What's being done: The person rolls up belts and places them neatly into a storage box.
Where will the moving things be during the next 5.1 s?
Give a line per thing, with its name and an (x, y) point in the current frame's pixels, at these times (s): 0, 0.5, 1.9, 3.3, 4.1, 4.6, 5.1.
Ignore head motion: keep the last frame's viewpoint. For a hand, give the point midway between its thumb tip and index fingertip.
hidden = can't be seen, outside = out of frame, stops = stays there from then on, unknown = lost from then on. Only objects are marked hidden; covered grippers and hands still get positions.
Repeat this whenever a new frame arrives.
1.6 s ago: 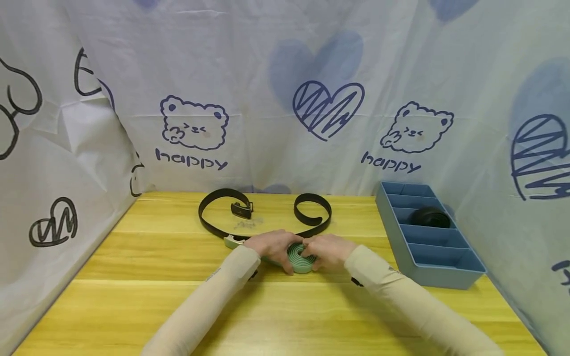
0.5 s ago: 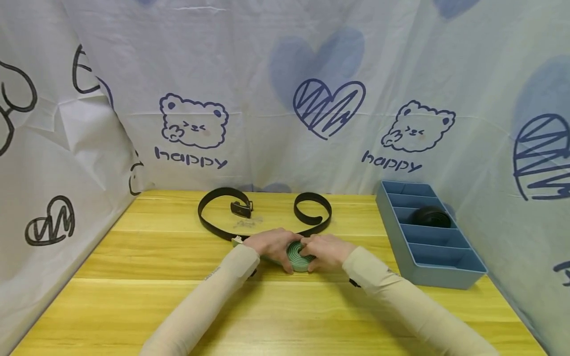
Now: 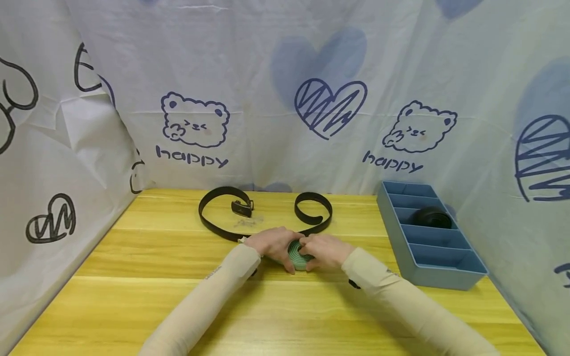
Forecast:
mint green belt: (297, 256) (296, 255) (299, 256) (304, 260) (309, 245) (316, 230) (324, 224)
left hand: (299, 256) (301, 254) (293, 257) (299, 259) (301, 249) (311, 230) (320, 217)
right hand: (302, 262) (296, 260) (301, 264) (307, 259) (303, 242) (310, 228) (316, 219)

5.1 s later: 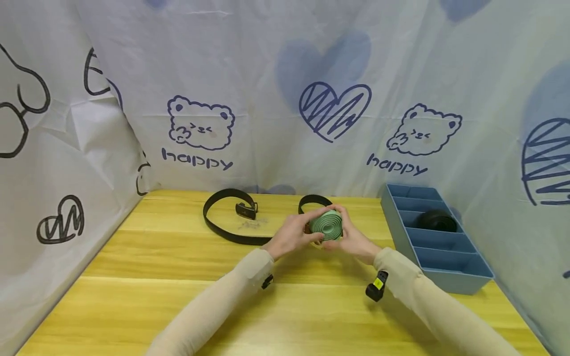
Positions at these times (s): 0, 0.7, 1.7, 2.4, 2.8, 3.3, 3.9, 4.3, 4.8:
mint green belt: (328, 226) (349, 218) (411, 211) (442, 222) (425, 228) (421, 234) (431, 235) stops
left hand: (324, 219) (342, 217) (383, 216) (413, 256) (416, 265) (416, 266) (417, 265) (418, 270) (421, 271)
right hand: (320, 221) (337, 212) (401, 202) (431, 213) (415, 223) (413, 230) (423, 229) (432, 222) (428, 220)

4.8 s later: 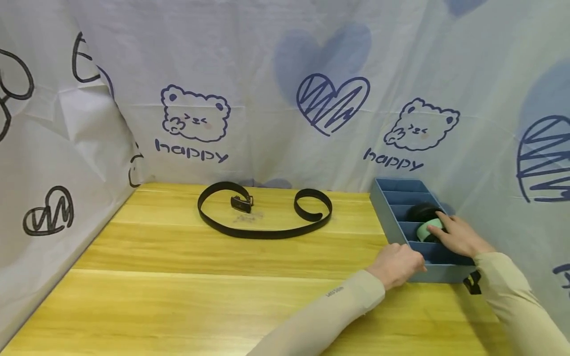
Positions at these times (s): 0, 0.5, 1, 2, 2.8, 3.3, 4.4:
black belt with buckle: (251, 234) (251, 234) (251, 234) (250, 234) (239, 242) (242, 243) (243, 240)
left hand: (415, 266) (406, 261) (346, 242) (301, 230) (291, 245) (308, 244) (315, 247)
right hand: (423, 216) (420, 208) (367, 214) (307, 218) (313, 227) stops

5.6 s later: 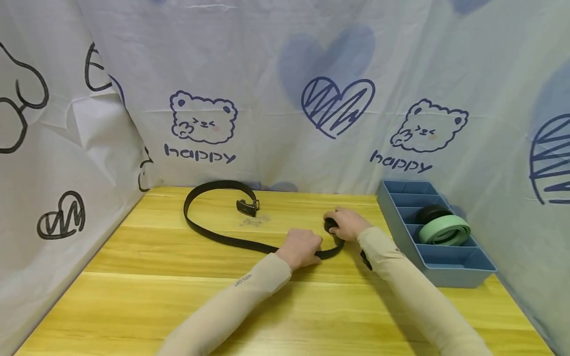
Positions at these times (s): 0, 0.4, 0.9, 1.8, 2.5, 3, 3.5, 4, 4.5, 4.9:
black belt with buckle: (242, 243) (236, 254) (231, 243) (226, 249) (224, 249) (223, 248) (222, 245) (222, 245) (224, 240) (225, 240)
left hand: (315, 253) (319, 254) (324, 251) (323, 240) (321, 241) (324, 239) (324, 242) (322, 243) stops
right hand: (322, 222) (324, 225) (323, 229) (324, 239) (323, 234) (323, 238) (322, 242) stops

